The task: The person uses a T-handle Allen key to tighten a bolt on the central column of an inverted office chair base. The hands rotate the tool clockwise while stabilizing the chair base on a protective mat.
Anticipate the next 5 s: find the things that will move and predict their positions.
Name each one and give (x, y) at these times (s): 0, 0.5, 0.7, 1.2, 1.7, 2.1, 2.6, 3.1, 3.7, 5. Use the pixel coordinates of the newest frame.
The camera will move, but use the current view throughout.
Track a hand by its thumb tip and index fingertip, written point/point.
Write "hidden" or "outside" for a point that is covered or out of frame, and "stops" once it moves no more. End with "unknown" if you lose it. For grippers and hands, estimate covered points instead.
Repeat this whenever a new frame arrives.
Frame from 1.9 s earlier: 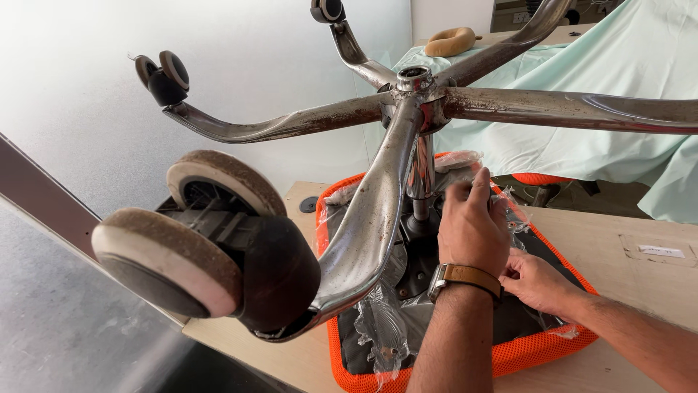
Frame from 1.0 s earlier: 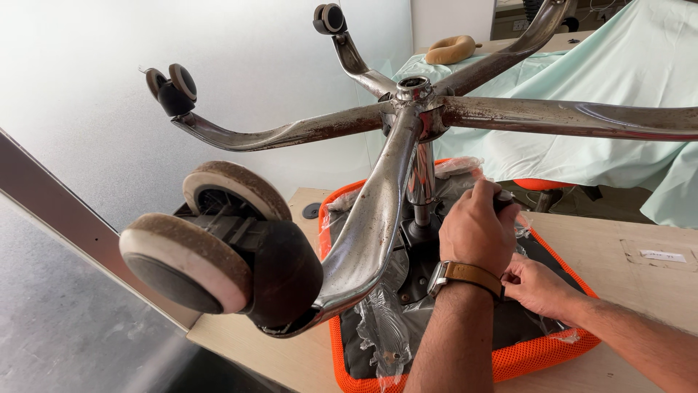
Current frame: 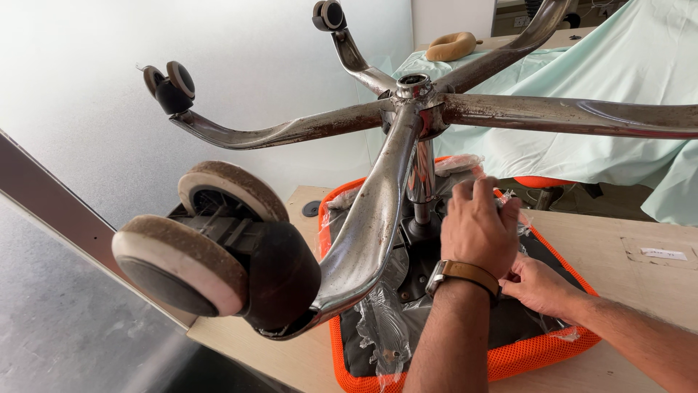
black-handled tool with a silver end cap: (498, 203) (498, 205) (506, 205) (505, 210) (505, 215) (504, 219) (511, 227) hidden hidden (492, 227)
left hand: (515, 200)/(491, 183) (513, 199)/(490, 194) (519, 201)/(504, 167) (521, 204)/(514, 183) (520, 216)/(513, 182) (525, 210)/(498, 211) (550, 221)/(513, 231) (537, 209)/(533, 207) (546, 220)/(542, 206) (521, 216)/(495, 232)

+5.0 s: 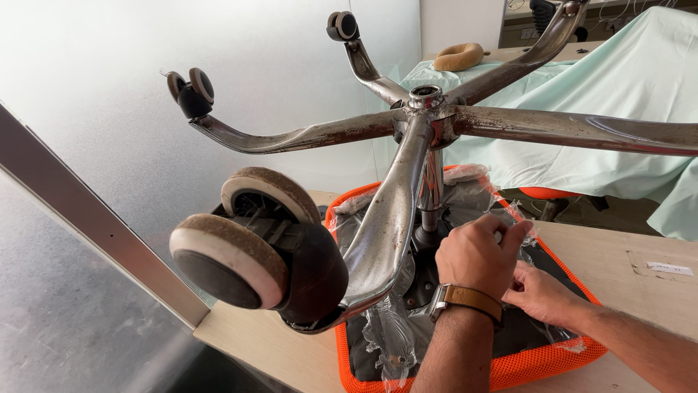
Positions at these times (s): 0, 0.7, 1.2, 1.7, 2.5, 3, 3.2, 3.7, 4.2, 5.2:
black-handled tool with a silver end cap: (498, 236) hidden hidden hidden hidden (513, 234) (520, 244) (490, 241) (505, 233) (493, 252)
left hand: (528, 225)/(501, 241) (527, 221)/(493, 242) (525, 219)/(493, 241) (526, 219)/(492, 241) (510, 216)/(491, 236) (538, 245)/(513, 228) (550, 247)/(511, 239) (531, 241)/(490, 247) (531, 225)/(527, 224) (527, 240)/(513, 235)

